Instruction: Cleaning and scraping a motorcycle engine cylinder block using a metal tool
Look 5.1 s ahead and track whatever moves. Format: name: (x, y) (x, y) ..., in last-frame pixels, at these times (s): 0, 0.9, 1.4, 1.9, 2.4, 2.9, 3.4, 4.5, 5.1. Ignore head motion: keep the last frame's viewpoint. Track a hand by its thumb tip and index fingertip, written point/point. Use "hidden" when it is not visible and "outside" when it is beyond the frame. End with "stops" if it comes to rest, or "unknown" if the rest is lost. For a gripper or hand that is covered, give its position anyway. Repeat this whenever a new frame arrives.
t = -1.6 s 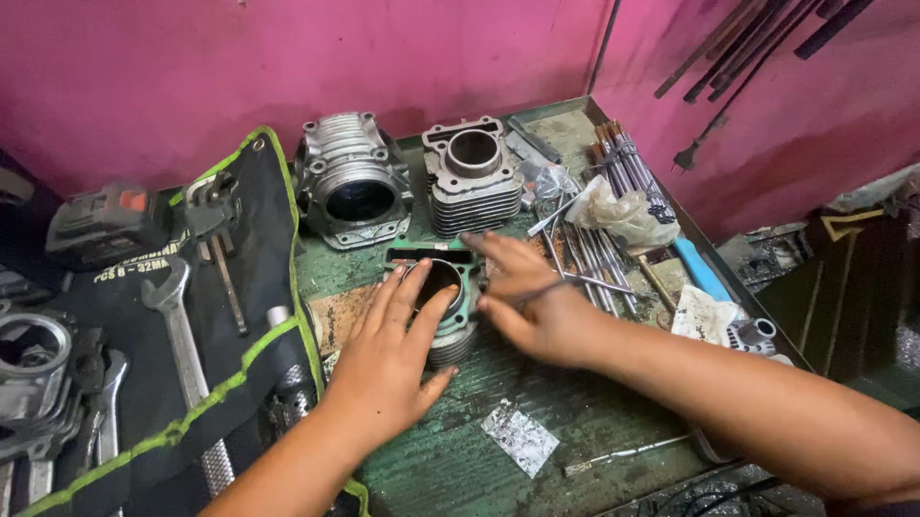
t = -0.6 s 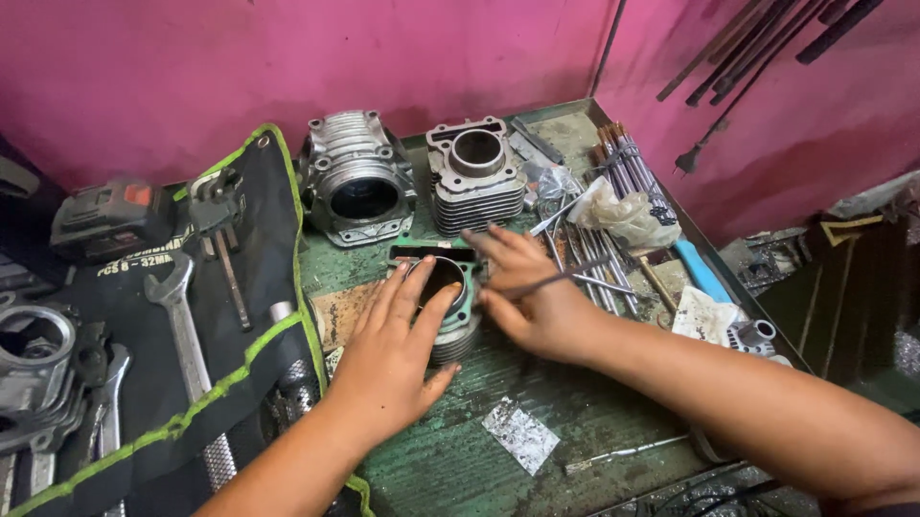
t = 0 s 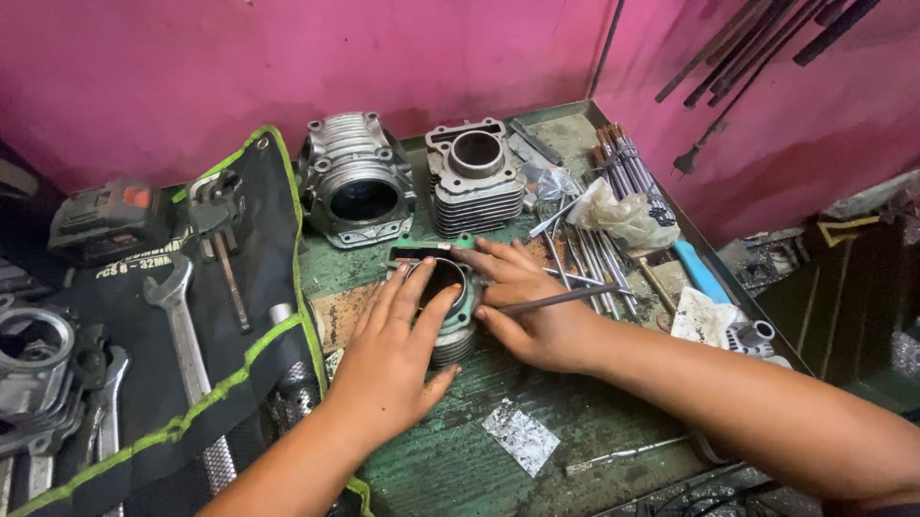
thin purple-handled brush: (549, 300) (552, 277) (545, 315) (550, 302) (561, 295) (557, 287) (561, 259) (567, 283) (559, 254)
right hand: (481, 313)/(493, 325) (485, 283)/(489, 291) (481, 319)/(489, 324) (485, 299)/(498, 310) (490, 301)/(499, 314) (489, 296)/(492, 304) (493, 274)/(481, 280) (494, 299)/(495, 308) (489, 269)/(484, 285)

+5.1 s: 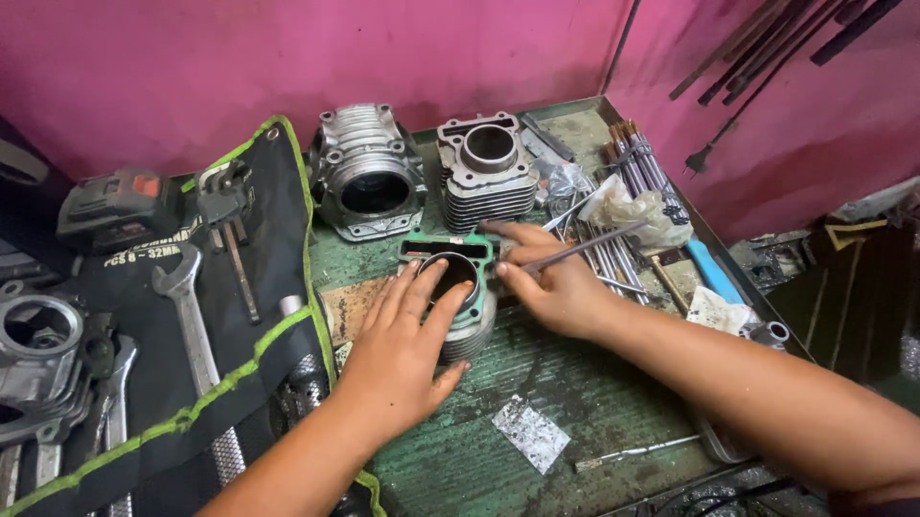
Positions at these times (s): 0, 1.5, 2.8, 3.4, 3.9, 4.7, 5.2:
thin purple-handled brush: (572, 251) (572, 244) (578, 259) (575, 250) (574, 247) (577, 313) (570, 302)
right hand: (501, 265)/(495, 282) (497, 259)/(516, 285) (499, 267)/(493, 277) (502, 251)/(502, 255) (505, 248)/(502, 253) (486, 330)/(498, 332) (488, 310)/(524, 321)

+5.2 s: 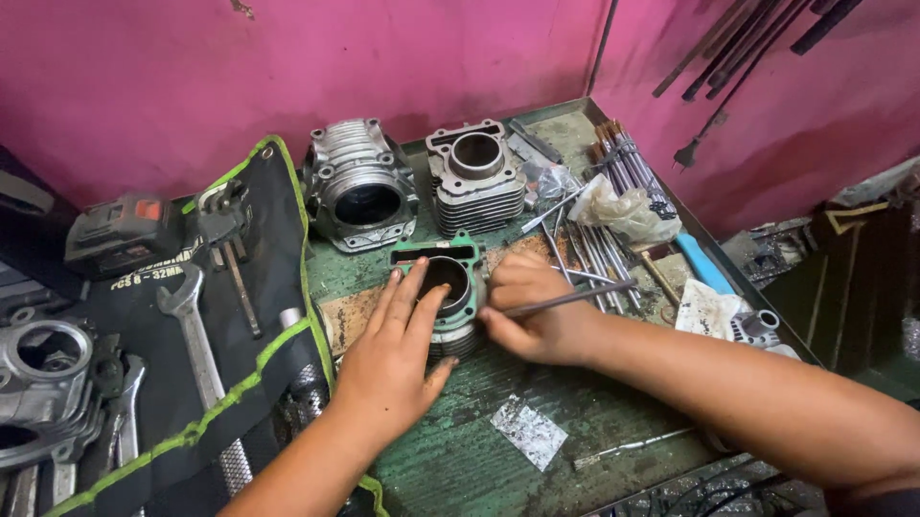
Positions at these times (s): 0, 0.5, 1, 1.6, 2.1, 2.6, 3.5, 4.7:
cylinder block with green gasket: (440, 293) (439, 292) (438, 293) (440, 300) (447, 301) (437, 312) stops
thin purple-handled brush: (558, 300) (566, 310) (567, 302) (580, 279) (584, 296) (583, 290) (572, 306) (563, 311)
left hand: (452, 363)/(444, 288) (450, 363)/(431, 289) (461, 359)/(424, 284) (481, 382)/(444, 306) (451, 365)/(438, 307) (475, 377)/(444, 288) (473, 369)/(435, 294) (475, 366)/(433, 291)
right hand: (479, 312)/(515, 321) (481, 327)/(479, 323) (490, 301)/(480, 295) (502, 289)/(485, 281) (497, 297)/(494, 303) (505, 307)/(505, 310) (495, 311)/(508, 317) (489, 316)/(491, 317)

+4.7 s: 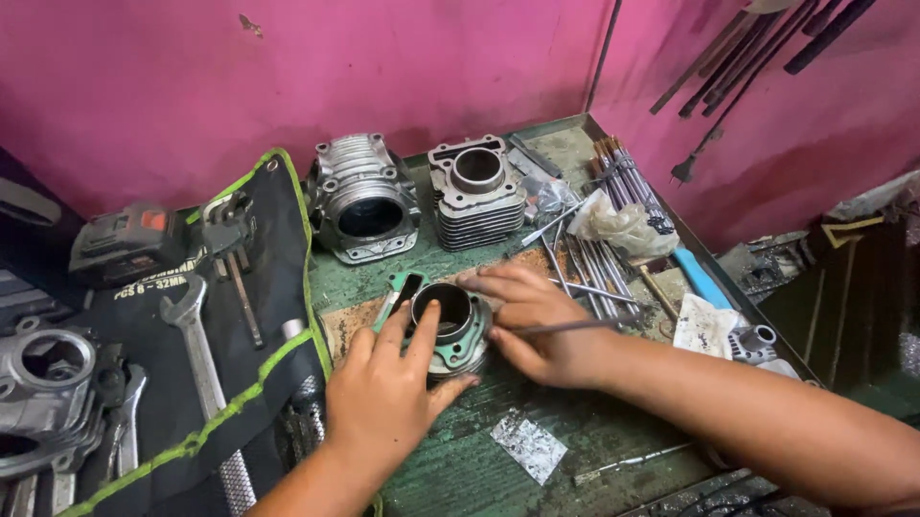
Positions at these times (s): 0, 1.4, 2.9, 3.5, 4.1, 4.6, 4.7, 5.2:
cylinder block with green gasket: (441, 325) (446, 327) (454, 347) stops
thin purple-handled brush: (563, 327) (568, 330) (580, 260) (601, 303) (582, 324) (579, 322) (574, 306) (565, 314)
left hand: (475, 380)/(434, 305) (467, 384)/(428, 287) (465, 372)/(418, 282) (457, 428)/(436, 321) (475, 421)/(431, 328) (478, 417)/(430, 323) (479, 417)/(430, 328) (480, 412)/(439, 316)
right hand: (490, 331)/(492, 332) (491, 330)/(495, 333) (505, 276)/(497, 293) (514, 315)/(521, 325) (501, 323)/(531, 335) (497, 326)/(528, 339) (502, 309)/(538, 325) (503, 315)/(534, 325)

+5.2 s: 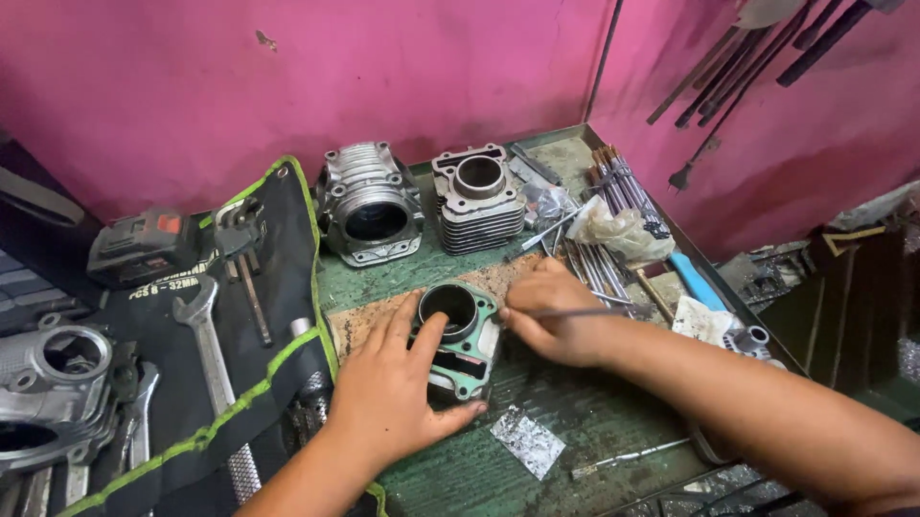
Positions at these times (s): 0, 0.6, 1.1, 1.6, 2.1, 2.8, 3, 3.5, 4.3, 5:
thin purple-handled brush: (563, 313) (574, 319) (576, 336) (587, 344) (582, 361) (574, 348) (575, 368) (568, 363) (514, 417) (556, 329)
left hand: (482, 408)/(442, 315) (480, 407)/(443, 314) (480, 408)/(441, 316) (481, 408)/(442, 314) (479, 411)/(462, 317) (477, 409)/(460, 319) (475, 411)/(460, 319) (478, 409)/(459, 320) (517, 441)/(521, 439) (475, 384)/(444, 290)
right hand: (504, 314)/(534, 324) (500, 315)/(530, 328) (497, 333)/(528, 342) (505, 339)/(534, 356) (497, 348)/(495, 338) (494, 339)/(502, 339) (490, 358)/(505, 359) (498, 333)/(498, 319) (476, 351)/(488, 320) (514, 328)/(503, 306)

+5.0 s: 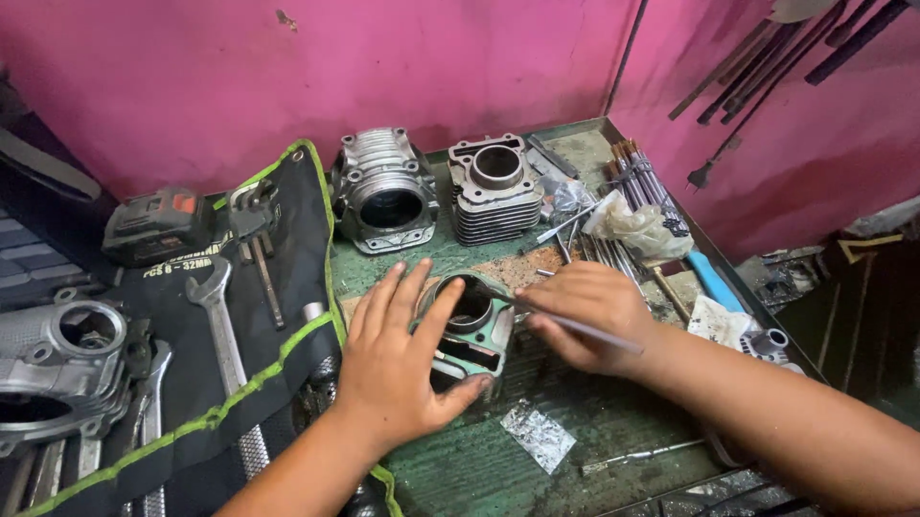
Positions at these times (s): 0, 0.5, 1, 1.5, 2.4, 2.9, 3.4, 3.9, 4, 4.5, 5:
cylinder block with green gasket: (463, 327) (466, 333) (440, 315) stops
thin purple-handled brush: (572, 325) (586, 326) (552, 319) (551, 323) (552, 332) (547, 320) (555, 322) (558, 317) (557, 309) (564, 312) (569, 322)
left hand: (487, 378)/(458, 282) (483, 400)/(450, 318) (459, 376)/(425, 304) (458, 376)/(427, 304) (459, 377)/(427, 304) (459, 377)/(428, 304) (458, 377)/(427, 304) (453, 380)/(427, 302) (453, 380)/(427, 301) stops
right hand: (530, 322)/(518, 300) (554, 323)/(535, 309) (523, 320)/(509, 304) (525, 325)/(502, 304) (522, 332)/(498, 309) (524, 318)/(502, 305) (521, 331)/(501, 320) (528, 320)/(514, 320) (527, 312)/(514, 309) (530, 312)/(521, 312) (528, 329)/(511, 328)

